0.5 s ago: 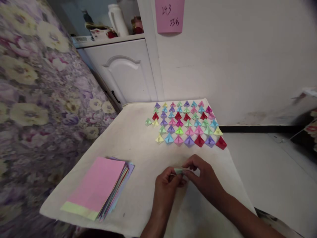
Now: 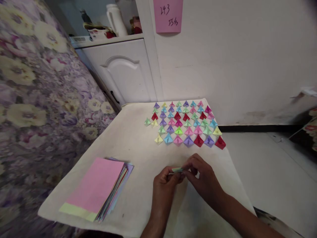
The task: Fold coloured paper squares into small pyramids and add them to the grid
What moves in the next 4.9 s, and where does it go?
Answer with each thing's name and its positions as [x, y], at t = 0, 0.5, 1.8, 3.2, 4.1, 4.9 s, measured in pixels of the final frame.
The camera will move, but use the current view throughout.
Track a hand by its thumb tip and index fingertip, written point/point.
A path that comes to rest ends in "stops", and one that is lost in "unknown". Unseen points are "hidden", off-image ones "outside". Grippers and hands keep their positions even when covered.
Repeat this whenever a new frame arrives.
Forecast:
right hand: [187, 172]/[185, 172] [183, 174]/[181, 176] [185, 169]/[185, 171] [185, 171]/[183, 166] [184, 173]/[184, 169] [186, 173]/[182, 175]

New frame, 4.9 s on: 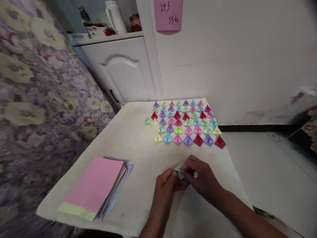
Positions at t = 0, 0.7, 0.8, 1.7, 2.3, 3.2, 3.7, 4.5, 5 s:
light green folded paper: [180, 173] [180, 174] [180, 174] [175, 170] [175, 169] [182, 172] [183, 173] stops
left hand: [181, 170]/[184, 174] [181, 170]/[180, 176] [181, 170]/[180, 176] [175, 169]/[176, 172] [174, 166]/[174, 169] [183, 171]/[183, 173] [184, 172]/[185, 176] [183, 171]/[183, 173] [182, 170]/[183, 173]
right hand: [186, 172]/[182, 175] [184, 172]/[183, 172] [183, 172]/[183, 173] [180, 178]/[173, 176] [186, 171]/[181, 165] [183, 168]/[186, 173] [185, 167]/[187, 172] [184, 170]/[186, 171] [184, 167]/[185, 171]

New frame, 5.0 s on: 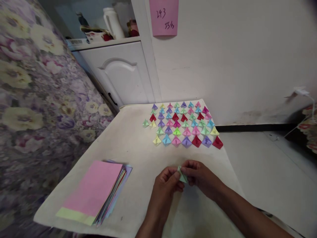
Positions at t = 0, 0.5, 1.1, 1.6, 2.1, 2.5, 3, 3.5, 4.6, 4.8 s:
light green folded paper: [182, 175] [182, 178] [180, 176] [177, 174] [178, 172] [178, 171] [177, 173] [177, 174] [178, 174] [177, 172]
left hand: [181, 171]/[181, 175] [181, 175]/[180, 178] [181, 175]/[178, 177] [181, 175]/[178, 180] [179, 177]/[176, 165] [174, 169]/[178, 167] [175, 172]/[175, 173] [175, 171]/[176, 174] [173, 176]/[175, 177] [172, 172]/[172, 174]
right hand: [182, 168]/[184, 172] [182, 172]/[184, 174] [180, 170]/[183, 173] [182, 176]/[178, 175] [181, 172]/[179, 171] [183, 170]/[182, 168] [183, 175]/[177, 169] [184, 172]/[181, 175] [185, 171]/[184, 173] [185, 170]/[184, 173]

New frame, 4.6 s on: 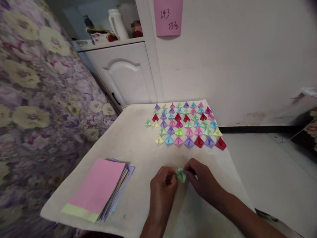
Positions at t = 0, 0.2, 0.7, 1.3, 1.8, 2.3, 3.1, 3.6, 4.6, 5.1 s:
left hand: [175, 176]/[178, 177] [175, 172]/[175, 174] [182, 175]/[178, 171] [176, 179]/[180, 174] [175, 180]/[182, 173] [176, 180]/[183, 172] [177, 179]/[183, 172] [178, 178]/[182, 179] [179, 176]/[180, 171] [178, 177]/[182, 170]
right hand: [188, 171]/[187, 174] [188, 171]/[187, 173] [189, 174]/[186, 176] [188, 176]/[185, 178] [187, 176]/[183, 177] [186, 178]/[177, 180] [187, 175]/[182, 176] [187, 172]/[183, 169] [187, 177]/[183, 176] [188, 176]/[185, 178]

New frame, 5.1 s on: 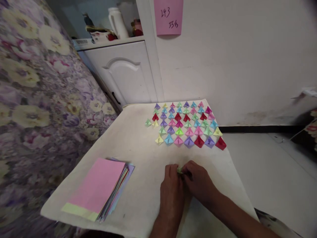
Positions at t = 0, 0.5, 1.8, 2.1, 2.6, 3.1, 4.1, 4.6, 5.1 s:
light green folded paper: [180, 171] [181, 173] [182, 178] [182, 176] [182, 175] [182, 177] [187, 176] [188, 178] [188, 183]
left hand: [178, 177]/[181, 169] [178, 176]/[183, 176] [175, 177]/[178, 180] [176, 176]/[180, 178] [177, 174]/[182, 177] [176, 171]/[180, 172] [183, 179]/[189, 177] [182, 178]/[188, 179] [181, 174]/[184, 171]
right hand: [188, 176]/[185, 177] [189, 175]/[186, 178] [190, 176]/[189, 179] [189, 175]/[187, 178] [188, 175]/[186, 179] [188, 175]/[187, 178] [197, 177]/[188, 175] [196, 177]/[192, 179] [194, 177]/[188, 183]

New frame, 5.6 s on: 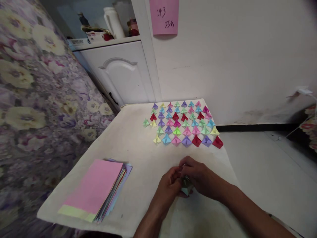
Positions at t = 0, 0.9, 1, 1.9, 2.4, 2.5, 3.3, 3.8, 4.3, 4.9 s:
light green folded paper: [186, 185] [183, 179] [184, 179] [184, 180] [183, 180] [183, 180] [181, 180] stops
left hand: [186, 180]/[188, 171] [178, 179]/[184, 170] [179, 179]/[185, 170] [181, 175]/[187, 172] [179, 176]/[185, 175] [179, 177]/[184, 176] [175, 176]/[179, 181] [175, 177]/[180, 182] [175, 178]/[181, 178] [176, 178]/[183, 178]
right hand: [189, 179]/[182, 181] [188, 179]/[181, 168] [187, 179]/[182, 168] [188, 173]/[185, 172] [188, 176]/[185, 175] [189, 176]/[185, 175] [186, 176]/[183, 177] [186, 176]/[184, 178] [188, 178]/[184, 173] [186, 177]/[185, 178]

